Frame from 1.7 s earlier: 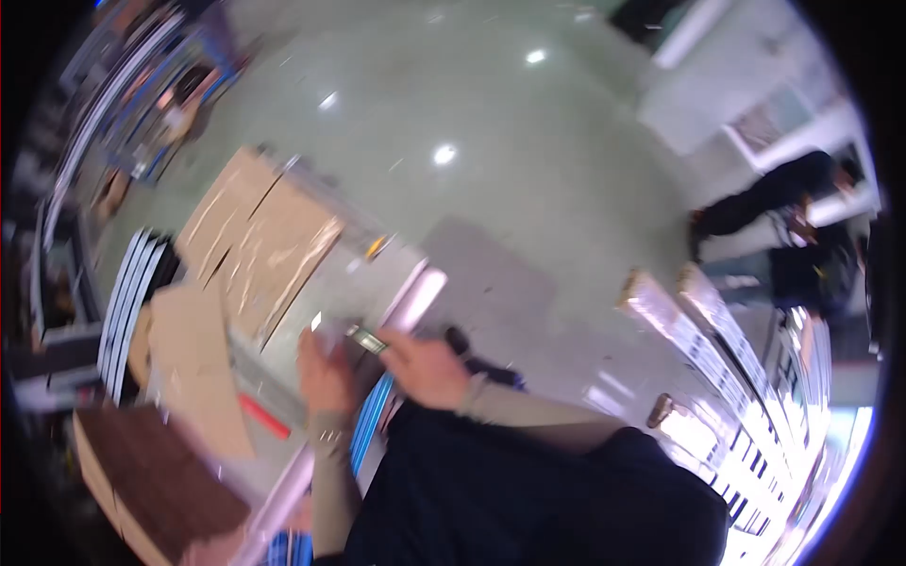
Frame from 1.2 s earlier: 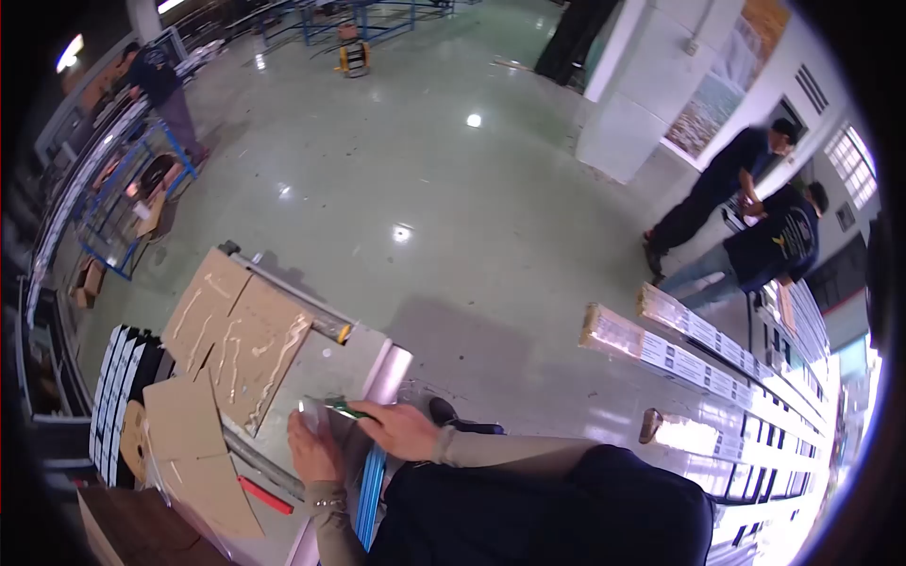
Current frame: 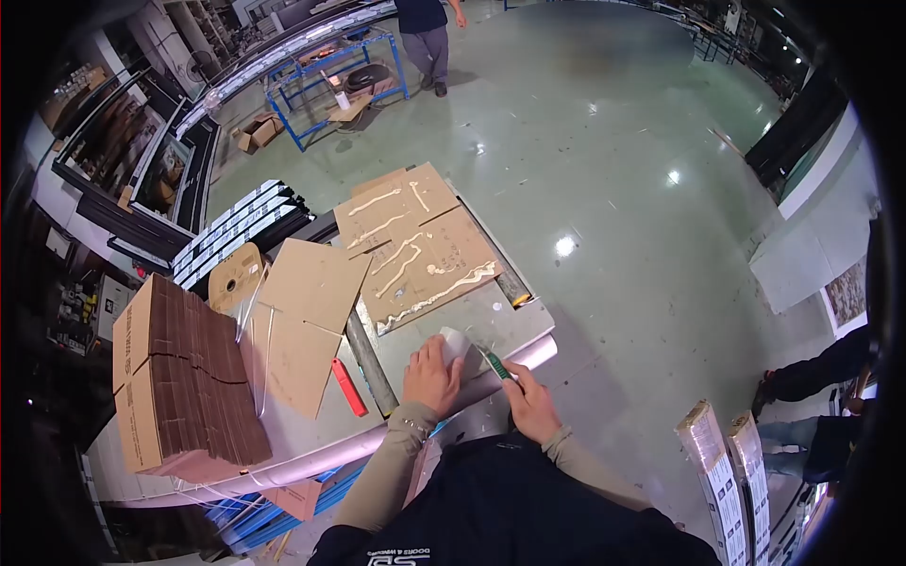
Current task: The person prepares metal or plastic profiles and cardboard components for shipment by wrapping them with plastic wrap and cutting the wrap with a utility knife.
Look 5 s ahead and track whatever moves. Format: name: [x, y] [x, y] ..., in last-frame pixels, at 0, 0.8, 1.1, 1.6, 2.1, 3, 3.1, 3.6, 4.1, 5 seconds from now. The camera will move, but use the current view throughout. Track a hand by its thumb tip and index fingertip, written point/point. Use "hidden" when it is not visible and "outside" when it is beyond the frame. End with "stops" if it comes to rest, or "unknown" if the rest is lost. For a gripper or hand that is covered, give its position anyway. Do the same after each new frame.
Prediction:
roll of clear plastic wrap: [449, 350] [453, 350] [454, 345] [450, 345] [452, 348] [457, 356] [458, 355] [459, 361] [455, 359] [449, 371]

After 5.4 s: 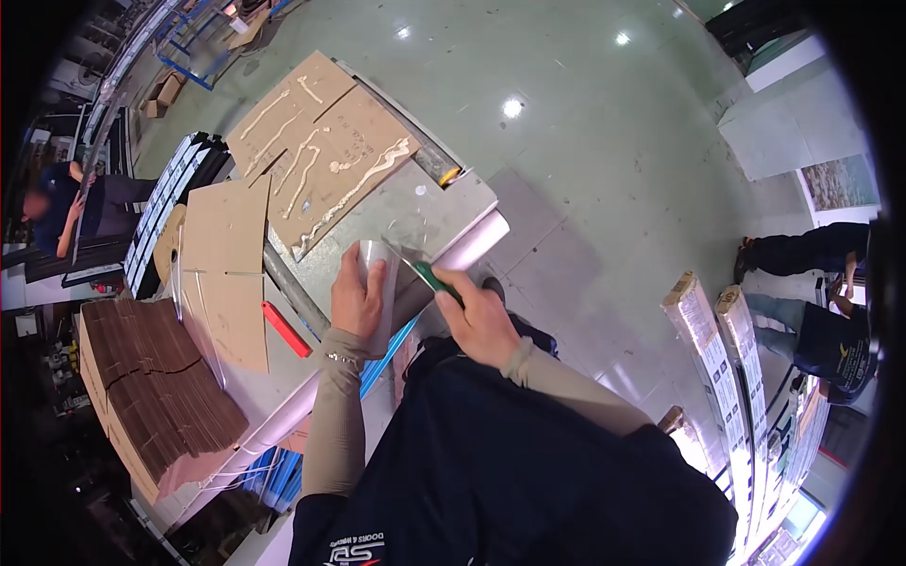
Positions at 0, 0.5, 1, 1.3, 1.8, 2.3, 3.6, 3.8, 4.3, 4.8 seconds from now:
roll of clear plastic wrap: [378, 286] [376, 277] [378, 278] [380, 275] [383, 271] stops
green utility knife: [428, 275] [434, 276] [441, 266] [428, 269] [435, 278] [430, 271] [426, 273] [440, 284] stops

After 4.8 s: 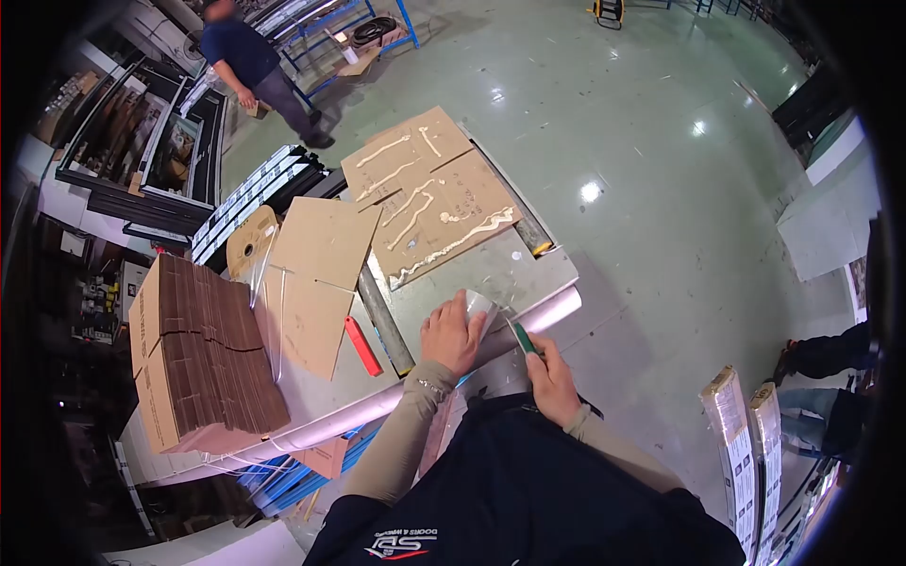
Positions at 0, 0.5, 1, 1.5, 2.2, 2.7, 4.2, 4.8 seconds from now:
roll of clear plastic wrap: [476, 314] [477, 314] [471, 324] [469, 325] [468, 312] [463, 315] [463, 321] [457, 331]
left hand: [482, 318]/[461, 292] [479, 315]/[461, 292] [474, 312]/[459, 289] [472, 311]/[458, 290] [479, 307]/[453, 291] [472, 304]/[449, 292] [463, 304]/[446, 293] [456, 302]/[443, 291]

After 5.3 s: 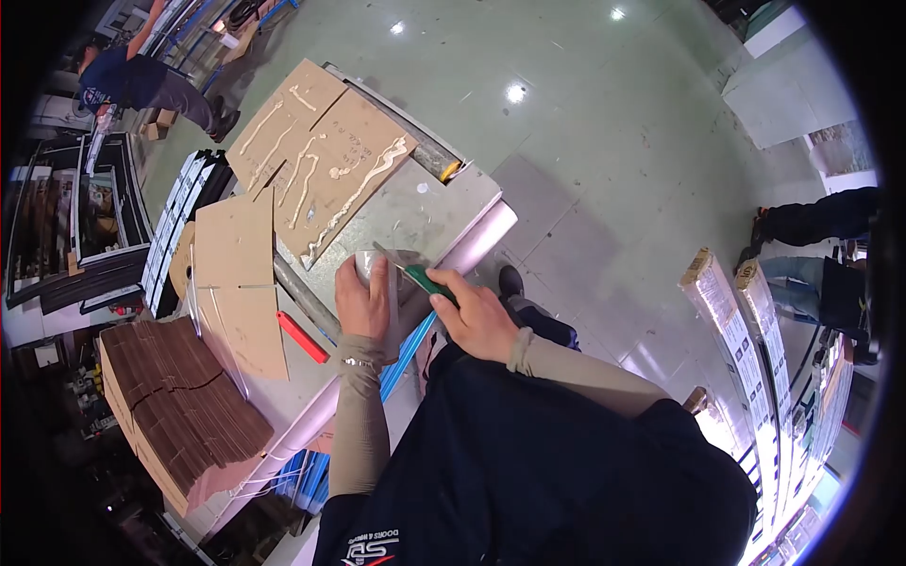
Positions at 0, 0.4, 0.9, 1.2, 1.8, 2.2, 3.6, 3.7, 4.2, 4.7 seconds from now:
roll of clear plastic wrap: [379, 293] [379, 297] [376, 313] [374, 338] [392, 364] [373, 340] [663, 340] [674, 344] [698, 288] [579, 336]
green utility knife: [420, 277] [443, 286] [442, 263] [412, 232] [421, 224] stops
left hand: [378, 263]/[355, 258] [373, 264]/[352, 258] [346, 273]/[365, 274] [308, 304]/[346, 268] [380, 332]/[368, 283] [403, 354]/[342, 295] [686, 289]/[674, 303] [699, 294]/[687, 309] [698, 309]/[698, 274] [552, 314]/[581, 291]
right hand: [438, 300]/[433, 275] [450, 303]/[446, 278] [454, 291]/[456, 266] [426, 246]/[411, 215] [382, 308]/[379, 296] [524, 248]/[532, 247] [644, 376]/[682, 335] [653, 378]/[692, 340] [681, 333]/[711, 301] [590, 371]/[627, 308]

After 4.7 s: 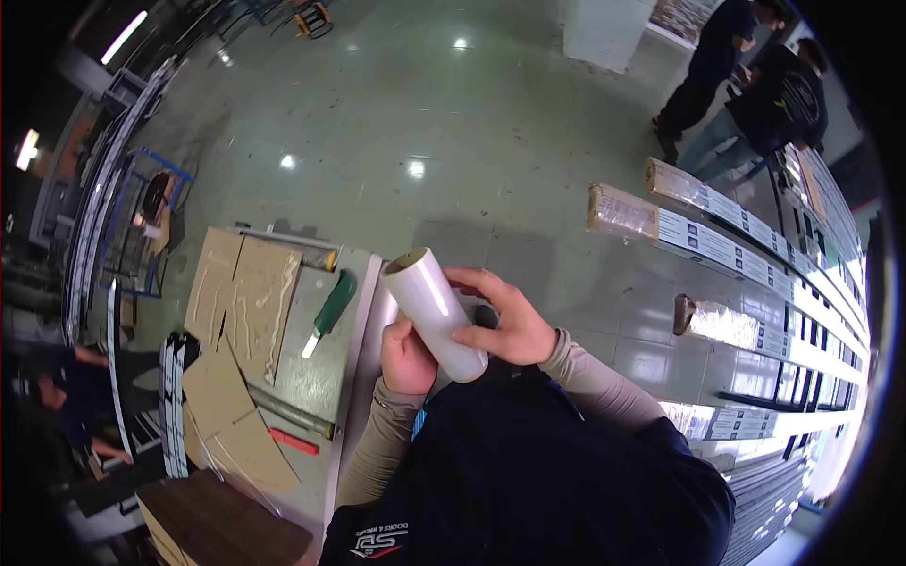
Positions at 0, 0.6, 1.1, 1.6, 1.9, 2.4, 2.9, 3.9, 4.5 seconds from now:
roll of clear plastic wrap: [435, 314] [346, 482] [335, 485] [344, 490] [342, 496] [335, 500] [334, 495] [341, 502] [345, 505]
left hand: [402, 310]/[430, 284] [306, 471]/[333, 452] [307, 481]/[322, 452] [304, 479]/[332, 454] [305, 484]/[333, 463] [297, 498]/[318, 472] [308, 493]/[316, 472] [307, 489]/[331, 472] [311, 498]/[317, 475]
right hand: [455, 334]/[451, 270] [344, 471]/[328, 443] [339, 444]/[335, 449] [335, 458]/[321, 444] [328, 458]/[329, 457] [324, 477]/[315, 451] [318, 450]/[320, 452] [333, 490]/[333, 483] [327, 493]/[336, 489]

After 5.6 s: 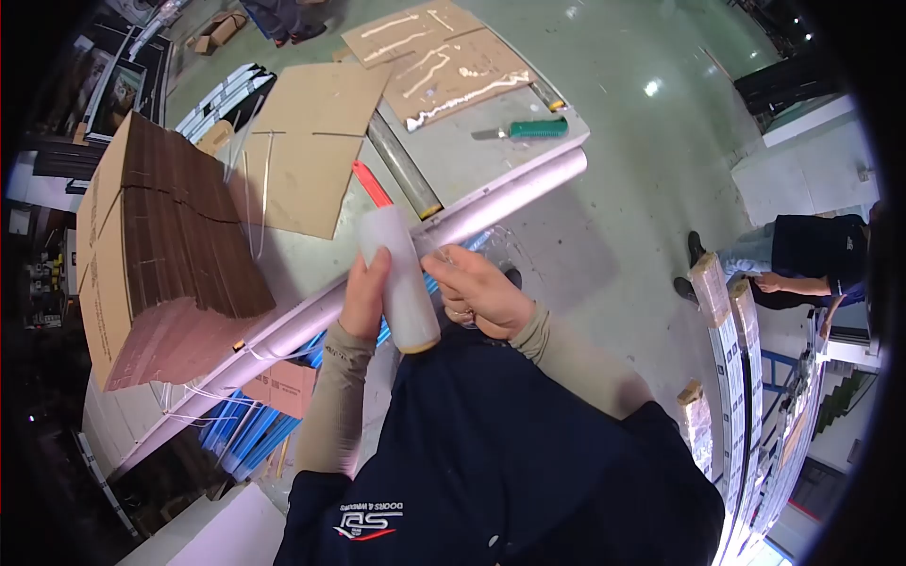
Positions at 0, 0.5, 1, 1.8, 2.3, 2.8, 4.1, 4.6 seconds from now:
roll of clear plastic wrap: [399, 279] [384, 273] [373, 283] [439, 253] [502, 174] [494, 151] stops
green utility knife: [528, 129] [528, 129] [528, 129] [528, 129] [557, 128] [574, 159] [565, 148] [571, 148]
left hand: [383, 250]/[392, 241] [406, 287]/[374, 234] [391, 272]/[357, 243] [432, 210]/[450, 208] [513, 197]/[492, 152] [516, 175]/[507, 136] stops
right hand: [432, 260]/[432, 272] [457, 271]/[441, 263] [455, 263]/[438, 257] [531, 156]/[535, 127] [567, 143]/[564, 130] [587, 178]/[579, 156] [577, 166]/[568, 145] [581, 163]/[571, 144]

